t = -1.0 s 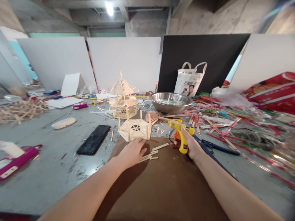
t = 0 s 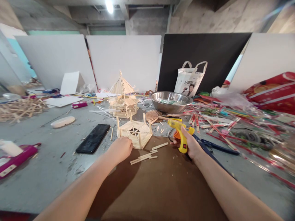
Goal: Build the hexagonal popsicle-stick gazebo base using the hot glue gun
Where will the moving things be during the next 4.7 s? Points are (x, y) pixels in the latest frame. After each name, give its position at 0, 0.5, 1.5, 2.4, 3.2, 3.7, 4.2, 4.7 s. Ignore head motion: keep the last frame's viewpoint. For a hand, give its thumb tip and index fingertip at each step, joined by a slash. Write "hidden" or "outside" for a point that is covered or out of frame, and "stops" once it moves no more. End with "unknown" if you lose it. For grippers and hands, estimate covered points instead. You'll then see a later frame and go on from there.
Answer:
yellow hot glue gun: (181, 132) (180, 133) (180, 133) (199, 126) (197, 128) (216, 127) (169, 122) (163, 121)
left hand: (131, 143)/(130, 149) (141, 140)/(140, 138) (134, 140)/(133, 144) (132, 131)/(128, 136) (132, 131)/(131, 128) (133, 133)/(130, 127) (133, 133)/(130, 127) (120, 124)/(120, 121)
right hand: (180, 128)/(175, 134) (180, 127)/(175, 134) (180, 128)/(175, 134) (200, 123)/(196, 124) (196, 126)/(193, 123) (219, 125)/(213, 124) (171, 120)/(167, 122) (165, 121)/(165, 123)

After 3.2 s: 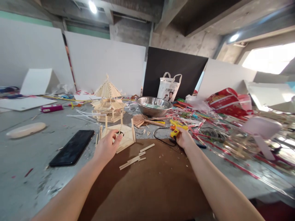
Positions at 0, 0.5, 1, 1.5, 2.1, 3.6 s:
hexagonal popsicle-stick base with posts: (118, 135) (118, 135) (118, 135) (118, 135) (119, 135) (126, 139)
yellow hot glue gun: (177, 128) (190, 127) (155, 125) (149, 124) stops
left hand: (121, 135)/(119, 132) (122, 136)/(118, 131) (122, 136)/(118, 131) (110, 128)/(109, 125) (106, 135)/(107, 134) (102, 131)/(102, 133)
right hand: (176, 127)/(174, 124) (193, 125)/(188, 124) (156, 122)/(153, 124) (151, 124)/(151, 126) (133, 140)/(133, 137) (142, 134)/(141, 133)

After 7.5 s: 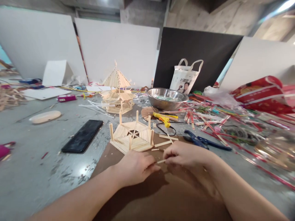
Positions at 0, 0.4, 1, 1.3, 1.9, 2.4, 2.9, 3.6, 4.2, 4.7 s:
hexagonal popsicle-stick base with posts: (133, 134) (133, 134) (133, 134) (133, 134) (135, 129) (140, 123) (140, 122) (138, 123) (140, 121) (139, 126)
bunch of loose wooden sticks: (166, 140) (165, 140) (160, 133) hidden hidden hidden (165, 135) (165, 135) (165, 135) hidden
left hand: (156, 165)/(153, 165) (105, 118)/(109, 113) (113, 127)/(114, 126) (112, 126)/(113, 126) (122, 128)/(124, 123) (127, 127)/(128, 125) (126, 127)/(128, 124) (123, 125)/(126, 124) stops
right hand: (169, 161)/(167, 165) (171, 145)/(174, 144) (163, 136)/(161, 136) (156, 140)/(155, 138) (162, 133)/(159, 131) (169, 128)/(167, 124) (171, 127)/(169, 123) (172, 127)/(168, 123) (174, 126)/(171, 121) (173, 126)/(169, 123)

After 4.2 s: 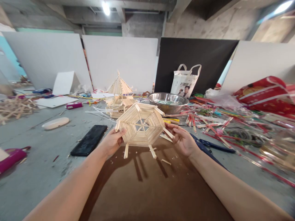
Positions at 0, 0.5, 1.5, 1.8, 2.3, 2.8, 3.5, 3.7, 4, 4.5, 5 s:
hexagonal popsicle-stick base with posts: (142, 125) (141, 130) (144, 129) (145, 130) (141, 130) (142, 126) (139, 132) (142, 134) (143, 129) (146, 126) (147, 131)
left hand: (128, 130)/(128, 127) (126, 129)/(128, 127) (125, 128)/(127, 118) (127, 130)/(128, 119) (121, 126)/(120, 119) (116, 122)/(122, 120) (124, 127)/(130, 124) (124, 127)/(131, 125) (119, 124)/(128, 124) (131, 133)/(133, 131) (130, 133)/(131, 134)
right hand: (174, 129)/(170, 125) (173, 129)/(169, 126) (168, 131)/(165, 126) (167, 131)/(164, 127) (163, 135)/(160, 130) (161, 137)/(159, 131) (165, 133)/(166, 122) (164, 135)/(160, 125) (164, 135)/(162, 123) (162, 136)/(166, 123) (164, 135)/(161, 132)

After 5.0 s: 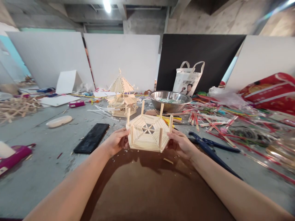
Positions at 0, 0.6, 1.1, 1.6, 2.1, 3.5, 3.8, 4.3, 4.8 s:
hexagonal popsicle-stick base with posts: (148, 130) (161, 117) (152, 122) (142, 124) (144, 134) stops
left hand: (132, 131)/(133, 133) (133, 131)/(127, 141) (138, 136)/(139, 131) (126, 129)/(128, 131) (127, 137)/(129, 141) (130, 141)/(122, 147) (131, 140)/(121, 147) (126, 137)/(123, 143) (125, 134)/(123, 139)
right hand: (166, 134)/(163, 130) (172, 129)/(174, 126) (167, 133)/(166, 129) (156, 147)/(152, 139) (158, 152)/(150, 145) (162, 143)/(159, 138) (162, 143)/(159, 138) (162, 142)/(159, 140) (164, 139)/(162, 140)

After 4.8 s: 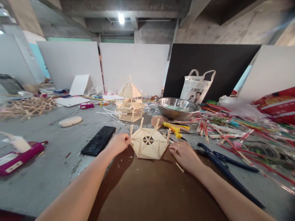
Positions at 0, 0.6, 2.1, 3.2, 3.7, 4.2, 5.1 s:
bunch of loose wooden sticks: (186, 152) (186, 152) (186, 152) (186, 152) (186, 152) (186, 152) (174, 145)
left hand: (131, 140)/(128, 145) (129, 142)/(131, 142) (134, 142)/(136, 142) (140, 155)/(141, 152) (144, 153)/(140, 152) stops
right hand: (171, 149)/(168, 150) (170, 150)/(167, 151) (172, 148)/(171, 149) (175, 146)/(173, 147) (186, 140)/(185, 142) (203, 153)/(215, 157) (179, 149)/(181, 152)

